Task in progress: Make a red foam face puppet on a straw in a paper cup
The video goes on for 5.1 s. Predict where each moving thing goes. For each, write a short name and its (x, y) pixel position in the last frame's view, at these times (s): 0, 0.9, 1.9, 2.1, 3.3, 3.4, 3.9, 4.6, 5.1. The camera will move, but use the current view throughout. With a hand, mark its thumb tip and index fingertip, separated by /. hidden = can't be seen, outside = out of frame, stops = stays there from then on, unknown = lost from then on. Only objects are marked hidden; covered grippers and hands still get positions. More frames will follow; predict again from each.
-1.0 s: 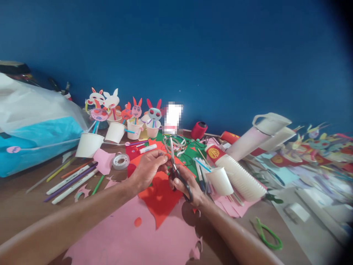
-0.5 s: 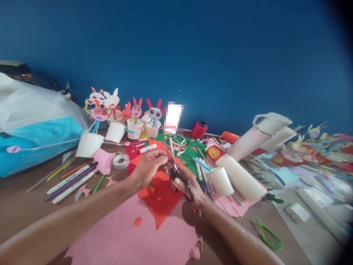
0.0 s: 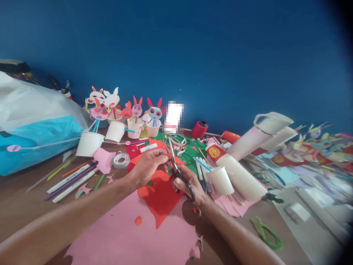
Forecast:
black-handled scissors: (176, 169) (177, 171) (182, 164) (185, 162) (183, 164) (180, 167) (176, 170) stops
small green foam circle: (169, 159) (167, 158) (167, 161) (172, 172) (173, 171) (171, 165) (167, 157) stops
left hand: (169, 158)/(169, 160) (168, 158)/(167, 161) (169, 162)/(167, 165) (172, 172)/(169, 178) (175, 168)/(172, 170) (171, 163)/(169, 165) (167, 158)/(165, 160) stops
right hand: (175, 180)/(172, 173) (176, 183)/(173, 174) (181, 173)/(178, 167) (177, 175)/(179, 165) (176, 173)/(180, 164) (176, 177)/(176, 169) (175, 182)/(172, 174) stops

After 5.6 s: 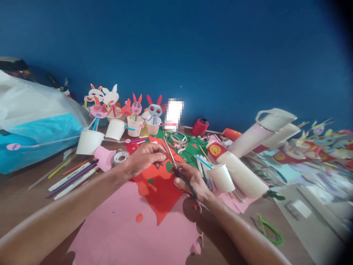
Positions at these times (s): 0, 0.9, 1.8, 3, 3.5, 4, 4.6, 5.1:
black-handled scissors: (178, 170) (177, 172) (176, 172) (175, 185) (179, 179) (177, 186) stops
left hand: (167, 157)/(167, 159) (164, 159)/(165, 161) (162, 148)/(159, 152) (163, 147)/(162, 152) (163, 147)/(160, 152) (169, 155)/(168, 160) (148, 160)/(147, 166) (141, 164)/(140, 169)
right hand: (173, 184)/(173, 171) (174, 185)/(173, 171) (177, 181)/(174, 166) (183, 189)/(182, 186) (189, 184)/(192, 187) (181, 158)/(176, 156) (166, 156)/(164, 159) (166, 158)/(164, 161)

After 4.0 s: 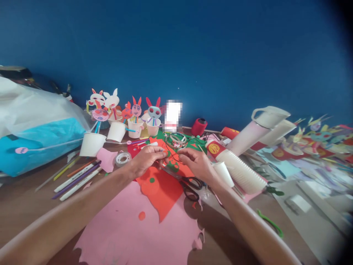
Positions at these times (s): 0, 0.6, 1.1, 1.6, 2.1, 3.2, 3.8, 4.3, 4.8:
small green foam circle: hidden (165, 155) (163, 158) (162, 160) (162, 160) (163, 159) (154, 170) (157, 164) (159, 160)
small green foam circle: (152, 180) (152, 180) (152, 180) (152, 180) (152, 180) (146, 186) (145, 160) (151, 154) (152, 153)
round red foam face cutout: (154, 186) (154, 186) (154, 186) (154, 186) (154, 186) (148, 192) (146, 166) (152, 161) (153, 159)
left hand: (169, 154)/(168, 159) (149, 160)/(149, 166) (142, 164)/(142, 169) (145, 186)/(147, 177) (142, 188)/(147, 177) (141, 190)/(147, 183) (144, 163)/(144, 155) (153, 156)/(152, 156) (152, 151)/(154, 152)
right hand: (180, 157)/(176, 155) (166, 155)/(164, 158) (166, 157)/(165, 161) (165, 159)/(163, 162) (165, 160)/(162, 163) (165, 158)/(164, 162) (156, 168)/(155, 171) (160, 162)/(158, 166) (161, 159)/(160, 163)

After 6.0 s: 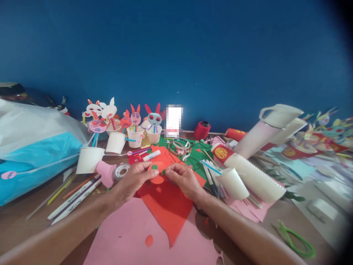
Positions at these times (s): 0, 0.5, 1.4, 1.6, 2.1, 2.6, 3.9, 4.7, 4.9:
small green foam circle: (163, 172) (168, 166) (161, 174) (160, 174) (156, 169) (155, 171) (131, 143) (143, 156) hidden
small green foam circle: (154, 167) (155, 170) hidden hidden (157, 184) stops
round red foam face cutout: (157, 174) (157, 176) hidden hidden (158, 191) stops
white glue stick: (152, 155) (152, 155) (152, 155) (152, 155) (152, 155) (152, 155) (152, 155) (156, 156) (167, 165)
left hand: (159, 171)/(158, 174) (162, 176)/(163, 168) (161, 174)/(162, 182) (160, 172)/(161, 179) (156, 167)/(154, 168) (157, 168)/(154, 168) (131, 145)/(130, 143) (142, 158)/(141, 155) (149, 164)/(149, 162)
right hand: (166, 171)/(166, 176) (170, 165)/(170, 169) (168, 178)/(163, 178) (169, 174)/(164, 174) (202, 147)/(199, 147) (209, 167)/(210, 161) (201, 157)/(201, 161) (161, 161)/(158, 156) (169, 168)/(165, 162)

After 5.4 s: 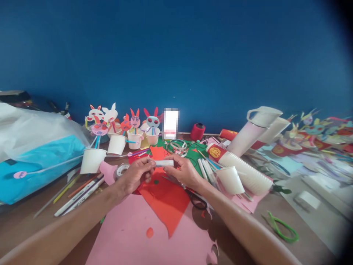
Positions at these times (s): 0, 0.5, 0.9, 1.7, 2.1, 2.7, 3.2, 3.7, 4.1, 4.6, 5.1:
white glue stick: (164, 163) (162, 163) (162, 160) (163, 160) (162, 172) (160, 165) (162, 166) (163, 170) (162, 173) (163, 171) (158, 162)
left hand: (157, 163)/(154, 167) (156, 163)/(155, 163) (155, 160)/(153, 163) (157, 162)/(157, 157) (162, 171)/(161, 168) (159, 161)/(157, 161) (159, 159)/(158, 162) (162, 173)/(162, 167) (162, 176)/(167, 168) (162, 169)/(163, 168) (150, 153)/(147, 159)
right hand: (166, 168)/(164, 162) (167, 164)/(163, 163) (167, 163)/(163, 160) (168, 164)/(165, 158) (158, 181)/(159, 180) (159, 171)/(159, 165) (161, 170)/(156, 167) (160, 178)/(159, 176) (159, 180)/(155, 176) (158, 177)/(163, 181) (159, 173)/(159, 171)

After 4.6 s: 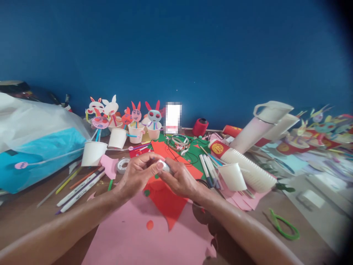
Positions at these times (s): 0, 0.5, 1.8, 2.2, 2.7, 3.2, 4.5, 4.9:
white glue stick: (164, 166) (159, 156) (163, 154) (161, 160) (158, 150) (157, 155) stops
left hand: (163, 164)/(164, 162) (150, 147)/(147, 153) (156, 158)/(157, 150) (158, 161)/(159, 154) (152, 149)/(153, 152) (153, 153)/(153, 156) stops
right hand: (159, 171)/(163, 175) (159, 167)/(159, 166) (168, 158)/(167, 155) (166, 163)/(163, 165) (165, 159)/(168, 157) (168, 157)/(165, 167) (168, 158)/(166, 167) (171, 154)/(167, 170)

